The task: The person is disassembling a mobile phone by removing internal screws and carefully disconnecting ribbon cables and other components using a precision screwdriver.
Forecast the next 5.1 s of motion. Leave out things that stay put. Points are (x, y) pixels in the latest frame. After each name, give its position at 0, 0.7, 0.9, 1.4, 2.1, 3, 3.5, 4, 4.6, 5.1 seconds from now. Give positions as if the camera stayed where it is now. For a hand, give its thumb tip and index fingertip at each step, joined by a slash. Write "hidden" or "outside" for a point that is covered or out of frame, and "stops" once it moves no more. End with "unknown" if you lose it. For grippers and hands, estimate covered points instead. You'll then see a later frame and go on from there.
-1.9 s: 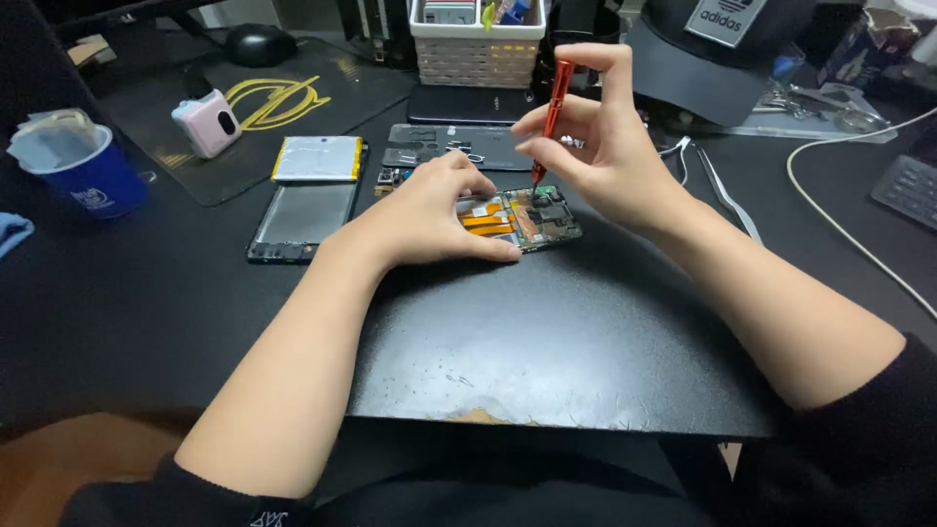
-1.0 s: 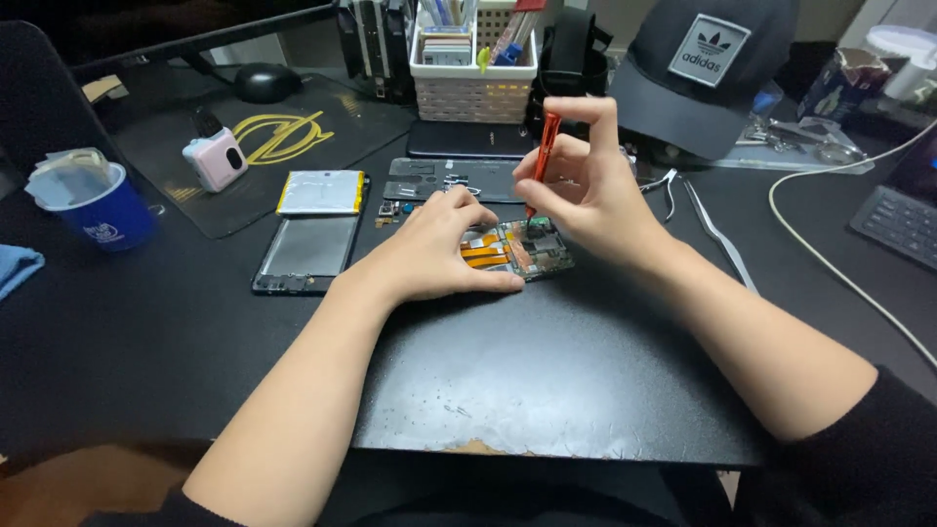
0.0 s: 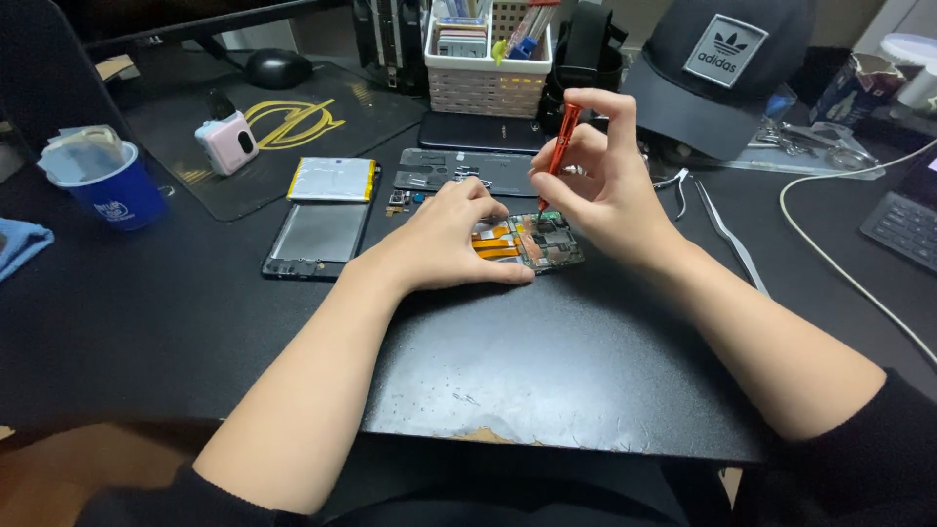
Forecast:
right hand: (537, 179)/(565, 104) (540, 174)/(560, 102) (551, 175)/(562, 102) (536, 172)/(566, 103) (543, 173)/(569, 105) (556, 170)/(565, 99) (534, 179)/(557, 97) (555, 173)/(560, 94) (538, 176)/(562, 98) (552, 170)/(560, 97)

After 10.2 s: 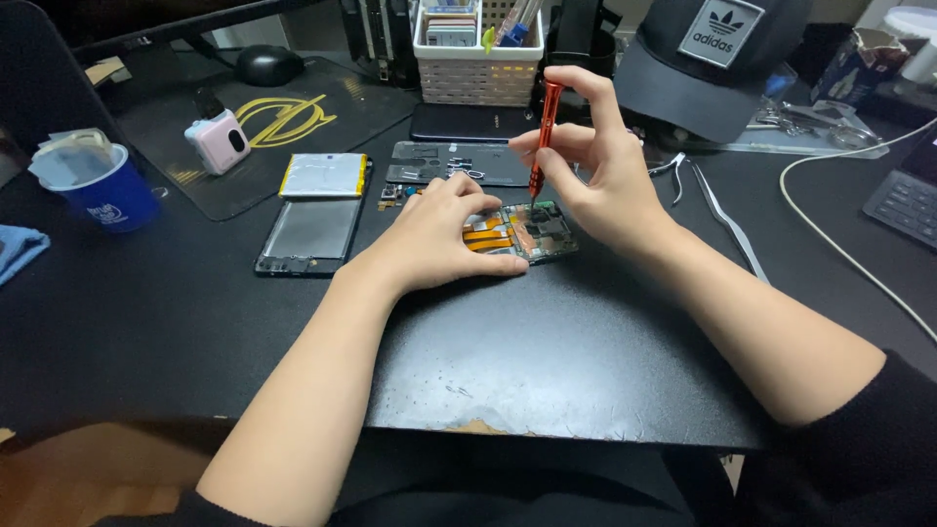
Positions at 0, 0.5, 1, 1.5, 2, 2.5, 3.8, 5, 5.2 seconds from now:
red precision screwdriver: (543, 142) (547, 145) (551, 138) (566, 115) (558, 189) (553, 205) (566, 135) (660, 114) (598, 120)
right hand: (540, 151)/(547, 79) (527, 158)/(552, 86) (539, 146)/(564, 73) (548, 153)/(535, 123) (535, 210)/(535, 204) (541, 217)/(542, 206) (547, 150)/(557, 170) (638, 121)/(637, 134) (587, 134)/(592, 150)

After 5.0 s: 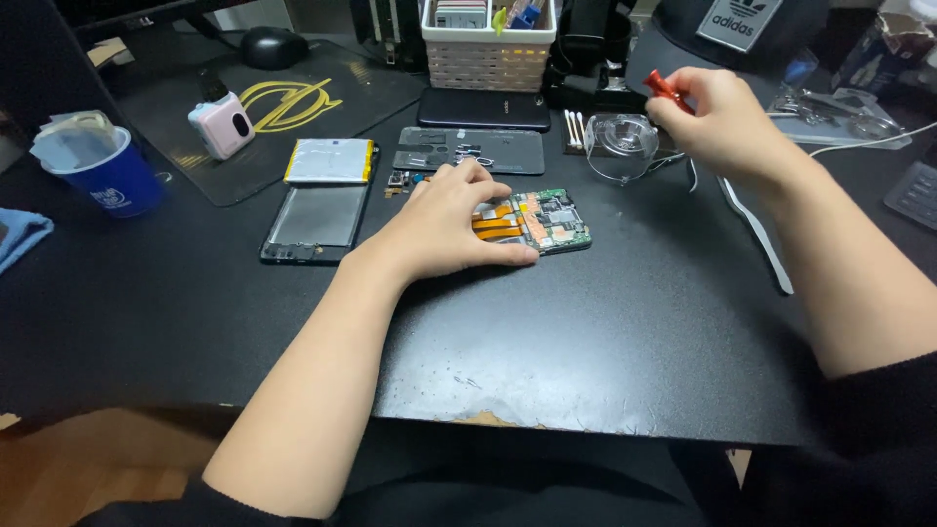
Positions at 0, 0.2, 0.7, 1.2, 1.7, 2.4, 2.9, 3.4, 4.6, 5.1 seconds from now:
red precision screwdriver: (678, 98) (614, 105) (522, 155) (551, 69) (616, 96) (580, 128) (577, 136) (575, 137) stops
left hand: (533, 260)/(510, 193) (533, 260)/(510, 192) (538, 266)/(508, 196) (534, 262)/(512, 195) (535, 261)/(509, 196) (541, 263)/(513, 191) (521, 205)/(509, 215) stops
right hand: (654, 106)/(653, 120) (601, 119)/(606, 136) (529, 165)/(533, 157) (538, 84)/(550, 110) (624, 59)/(617, 66) (577, 108)/(603, 72) (576, 109)/(598, 77) (572, 112)/(595, 80) stops

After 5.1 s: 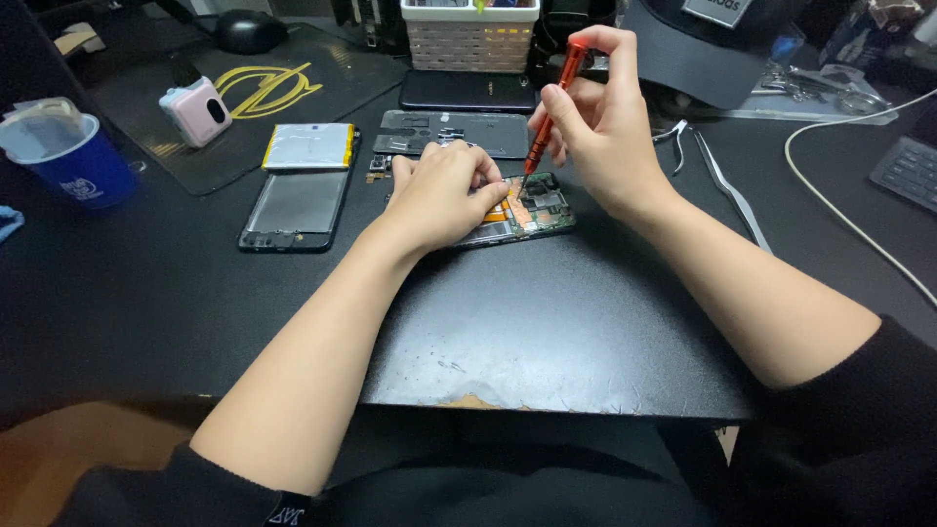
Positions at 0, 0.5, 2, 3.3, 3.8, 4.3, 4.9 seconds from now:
left hand: (507, 187)/(496, 197) (510, 185)/(495, 197) (499, 188)/(480, 196) stops

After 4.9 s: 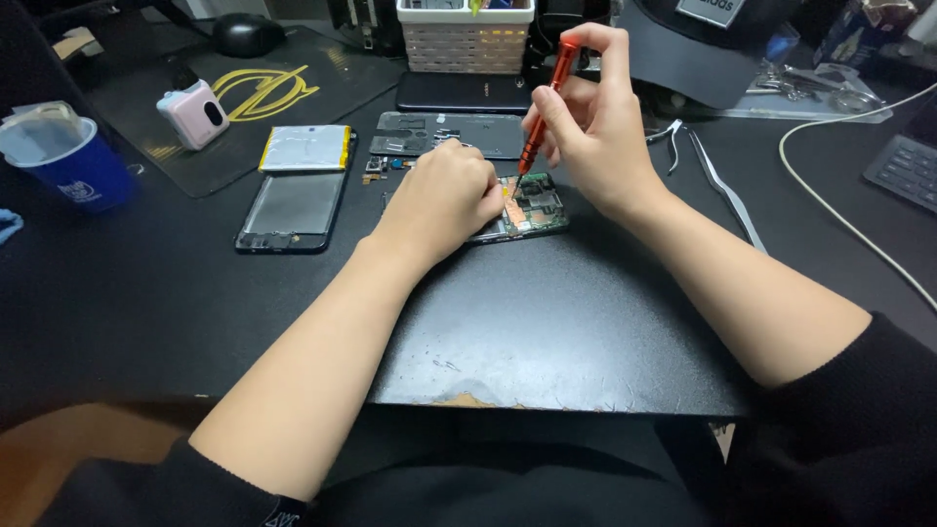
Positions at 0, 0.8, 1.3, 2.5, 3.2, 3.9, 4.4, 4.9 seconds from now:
red precision screwdriver: (542, 119) (553, 104) (553, 105) (538, 171) (532, 175) (544, 161) (551, 134) (548, 139)
opened phone frame with circuit board and orange ribbon cables: (489, 224) (489, 224) (489, 224) (474, 212) (474, 210) (478, 196) (480, 170) (479, 177)
left hand: (490, 187)/(477, 200) (455, 135)/(448, 153) (452, 202)/(444, 202) (449, 204)/(442, 204) (446, 195)/(442, 194) (405, 116)/(410, 138) (326, 95)/(387, 127) (401, 141)/(424, 152)
right hand: (536, 92)/(559, 52) (552, 77)/(575, 39) (550, 76)/(574, 39) (499, 246)/(511, 180) (496, 251)/(506, 180) (508, 227)/(511, 172) (514, 203)/(525, 156) (511, 213)/(520, 156)

